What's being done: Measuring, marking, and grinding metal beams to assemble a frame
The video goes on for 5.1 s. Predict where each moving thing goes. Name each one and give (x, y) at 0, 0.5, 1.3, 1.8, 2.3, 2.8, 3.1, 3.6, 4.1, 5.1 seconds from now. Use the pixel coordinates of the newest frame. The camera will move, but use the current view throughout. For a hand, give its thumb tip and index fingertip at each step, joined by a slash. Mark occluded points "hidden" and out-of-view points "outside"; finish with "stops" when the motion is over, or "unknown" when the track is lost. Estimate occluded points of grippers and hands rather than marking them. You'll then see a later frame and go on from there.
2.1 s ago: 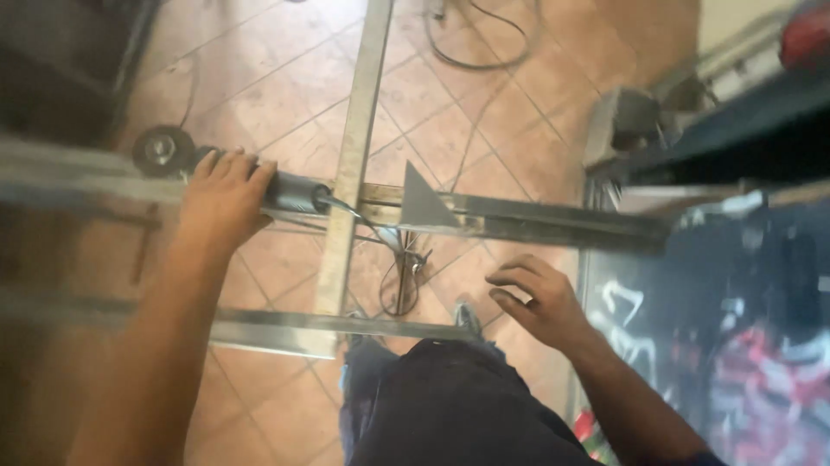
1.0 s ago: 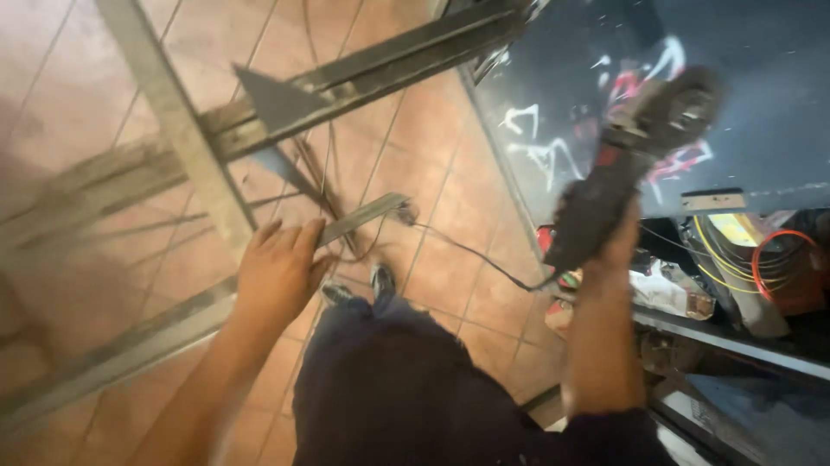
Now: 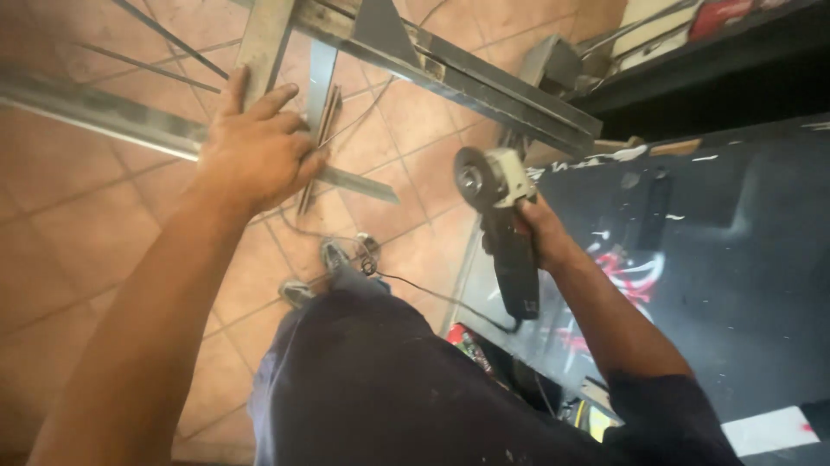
black corded angle grinder: (507, 233) (481, 263) (466, 252) (457, 251) (451, 251) (451, 248) (447, 246) (445, 243) (455, 243) (445, 242)
thin dark metal bar with angled tip: (175, 128) (179, 130) (155, 118) (161, 107) (164, 109) (165, 111) (166, 111) (166, 113) (172, 114) (178, 115)
left hand: (331, 156)/(313, 148) (339, 162)/(306, 167) (333, 189)/(309, 157) (331, 186)/(303, 167) (339, 187)/(307, 162) (338, 185)/(307, 163) (338, 185)/(309, 163) (339, 187)/(306, 164) (337, 188)/(309, 164) (343, 184)/(312, 166)
right hand: (518, 206)/(492, 188) (476, 228)/(463, 208) (460, 211)/(450, 196) (447, 209)/(440, 194) (440, 211)/(434, 192) (439, 208)/(433, 193) (434, 205)/(428, 193) (433, 201)/(427, 208) (447, 206)/(441, 200) (430, 199)/(424, 213)

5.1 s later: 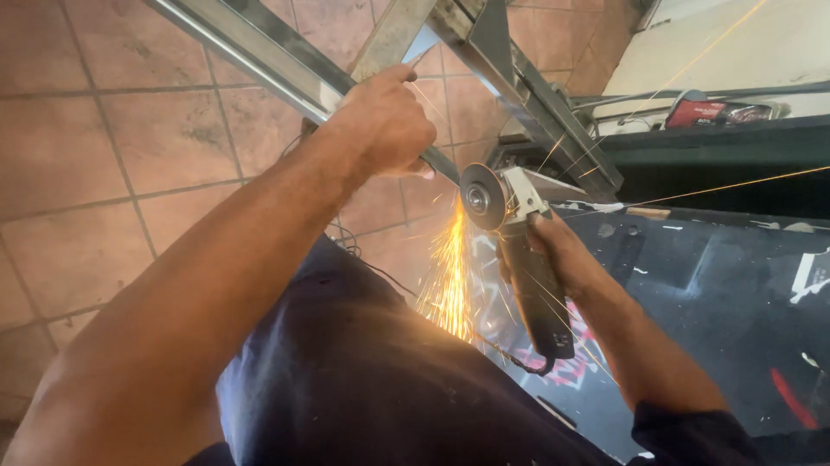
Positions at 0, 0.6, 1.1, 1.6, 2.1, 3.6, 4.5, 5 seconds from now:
right hand: (527, 216)/(507, 226) (514, 213)/(505, 224) (504, 221)/(500, 230) (528, 209)/(506, 217) (526, 209)/(503, 220) (503, 227)/(501, 225) (525, 208)/(503, 221) (519, 211)/(497, 226)

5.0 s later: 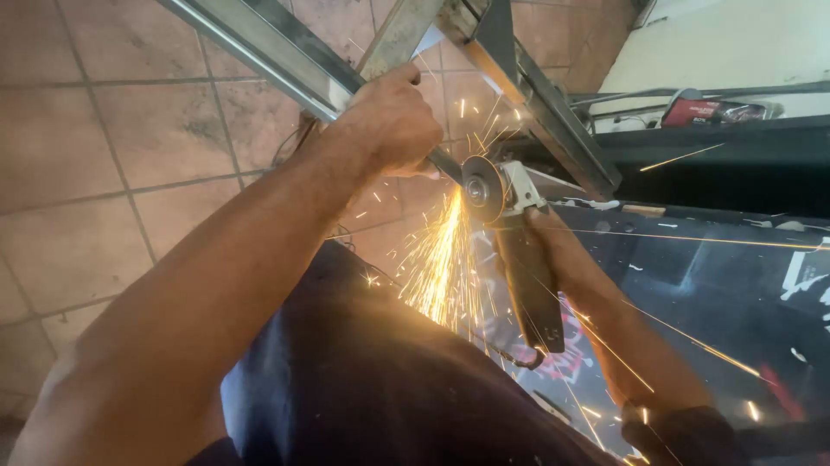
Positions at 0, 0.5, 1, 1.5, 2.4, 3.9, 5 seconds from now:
black corded angle grinder: (521, 251) (518, 261) (515, 255) (522, 264) (551, 231) (495, 239) (504, 247)
thin dark metal bar with angled tip: (333, 67) (334, 72) (332, 69) (332, 63) (228, 24) (280, 74) (416, 139)
left hand: (435, 180)/(399, 155) (428, 179)/(397, 162) (424, 169)/(399, 161) (425, 181)/(404, 157) (411, 190)/(412, 183) (414, 162)/(410, 160) (431, 165)/(421, 156)
right hand: (522, 215)/(499, 230) (523, 217)/(508, 218) (523, 214)/(502, 225) (525, 227)/(502, 225) (565, 206)/(547, 219) (480, 267)/(517, 213) (480, 259)/(512, 219)

